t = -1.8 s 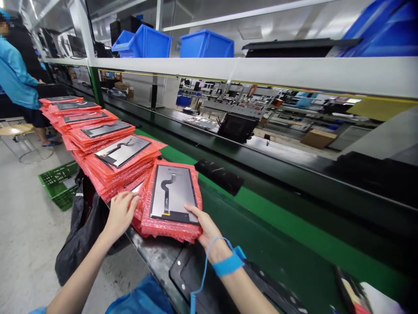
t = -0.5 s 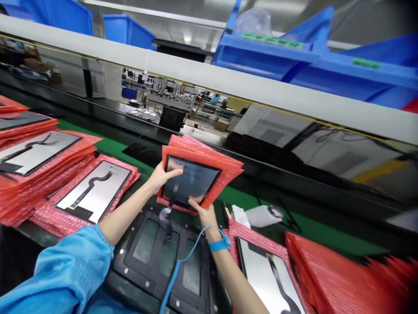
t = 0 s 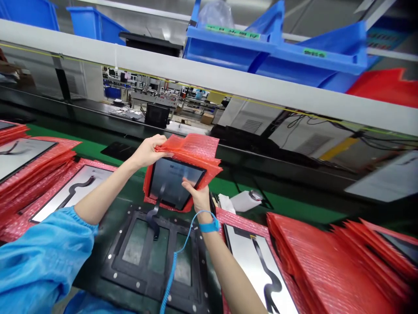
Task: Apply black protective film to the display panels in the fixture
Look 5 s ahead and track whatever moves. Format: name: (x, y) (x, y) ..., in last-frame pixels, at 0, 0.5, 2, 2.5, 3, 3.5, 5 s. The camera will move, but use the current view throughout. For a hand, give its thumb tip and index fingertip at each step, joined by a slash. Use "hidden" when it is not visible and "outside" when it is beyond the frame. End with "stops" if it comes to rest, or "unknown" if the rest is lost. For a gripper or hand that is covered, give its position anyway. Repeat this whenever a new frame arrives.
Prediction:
stack of display panels: (174, 183) (172, 182) (176, 176) (171, 179) (151, 172) (152, 166) (155, 166)
bunch of red bubble wrap sleeves: (186, 161) (175, 145) hidden hidden hidden hidden hidden
left hand: (174, 158)/(171, 150) (158, 135)/(161, 135) unknown
right hand: (182, 181)/(187, 175) (178, 182)/(192, 171) (175, 179)/(181, 178) (176, 181)/(179, 180) (152, 198)/(169, 192) (181, 182)/(178, 175) (175, 172)/(175, 172)

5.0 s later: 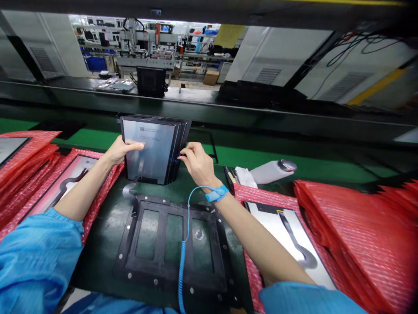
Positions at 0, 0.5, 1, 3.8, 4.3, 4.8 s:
stack of display panels: (153, 150) (154, 149) (154, 151) (185, 167) (261, 191) (334, 283)
thin black plastic frame: hidden hidden hidden (146, 144) (139, 140) (142, 138)
left hand: (144, 148)/(142, 144) (144, 148)/(142, 143) (143, 148)/(142, 144) (187, 166)/(177, 156) (169, 140)/(160, 145) (163, 144)/(145, 139)
right hand: (180, 154)/(180, 153) (179, 159)/(179, 160) (179, 162)/(178, 164) (323, 224)/(362, 181) (273, 185)/(278, 174) outside/(363, 305)

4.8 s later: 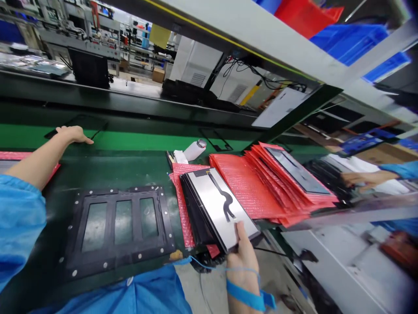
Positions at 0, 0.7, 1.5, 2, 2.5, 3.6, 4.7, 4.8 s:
stack of display panels: (219, 208) (204, 201) stops
thin black plastic frame: (78, 129) (127, 223) (126, 224) (122, 226) (120, 223) (96, 226) hidden hidden
display panel with ribbon cable: hidden (210, 209) (210, 209) (210, 209) (210, 209) (160, 222) (130, 223) (129, 222)
left hand: (106, 135)/(84, 131) (89, 264)/(100, 246) (89, 258)/(98, 242) (89, 255)/(95, 241) (85, 261)/(93, 240) (70, 237)/(84, 227) (81, 238)/(88, 213) (81, 238)/(87, 213)
right hand: (236, 218)/(235, 216) (240, 231)/(245, 229) (166, 167)/(170, 169) (264, 249)/(265, 259) (252, 235)/(252, 231) (180, 236)/(173, 229) (155, 201)/(166, 185) (151, 200)/(164, 185)

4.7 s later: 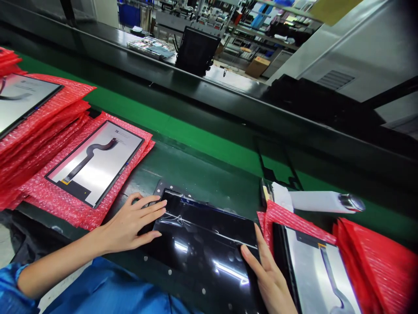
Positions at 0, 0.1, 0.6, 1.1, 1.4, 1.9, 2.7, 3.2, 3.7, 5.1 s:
display panel with ribbon cable: (206, 249) (205, 248) (203, 247) (201, 248) (200, 250) (201, 250) (194, 237) (195, 233) (192, 236) (192, 242)
left hand: (156, 230)/(168, 210) (156, 230)/(167, 210) (155, 230)/(167, 209) (151, 217)/(162, 203) (151, 218)/(164, 206) (150, 242)/(167, 210) (158, 218)/(173, 198) (160, 228)/(174, 193) (156, 228)/(165, 195) (149, 250)/(160, 209)
right hand: (243, 242)/(256, 225) (241, 240)/(255, 224) (239, 239)/(252, 224) (235, 241)/(251, 226) (233, 243)/(253, 228) (234, 244)/(248, 229) (240, 224)/(241, 218) (234, 226)/(242, 219) (237, 255)/(246, 234) (219, 216)/(211, 200)

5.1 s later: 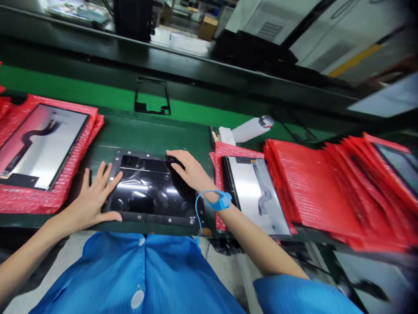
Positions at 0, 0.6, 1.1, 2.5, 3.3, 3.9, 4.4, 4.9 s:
thin black plastic frame: (152, 96) (152, 96) (152, 96) hidden (166, 179) (158, 189) (156, 161) hidden
display panel with ribbon cable: (258, 195) (258, 195) (258, 195) (259, 194) (259, 212) (214, 207) (172, 202) (160, 193)
left hand: (122, 211)/(121, 174) (123, 223)/(116, 170) (125, 223)/(118, 168) unknown
right hand: (173, 163)/(165, 153) (165, 167)/(159, 159) (167, 157)/(166, 144) (241, 232)/(274, 210) (272, 247)/(267, 226) unknown

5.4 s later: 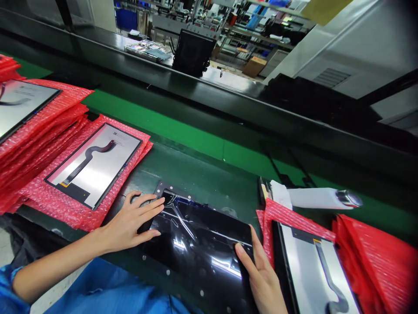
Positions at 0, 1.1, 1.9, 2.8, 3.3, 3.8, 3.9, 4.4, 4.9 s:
display panel with ribbon cable: (199, 249) (200, 249) (197, 236) (194, 236) (193, 239) (193, 239) (193, 239) (193, 239) (192, 249)
left hand: (156, 231)/(167, 206) (151, 242)/(166, 209) (164, 212)/(172, 189) (142, 232)/(157, 205) (141, 235)/(159, 209) (143, 235)/(158, 208) (138, 234)/(156, 210) (148, 262)/(156, 207) (152, 269)/(157, 206)
right hand: (236, 239)/(252, 225) (233, 242)/(247, 233) (236, 227)/(240, 220) (234, 299)/(244, 256) (229, 289)/(251, 257) (248, 286)/(242, 257) (249, 282)/(246, 252) (213, 219)/(204, 200) (210, 213)/(206, 198)

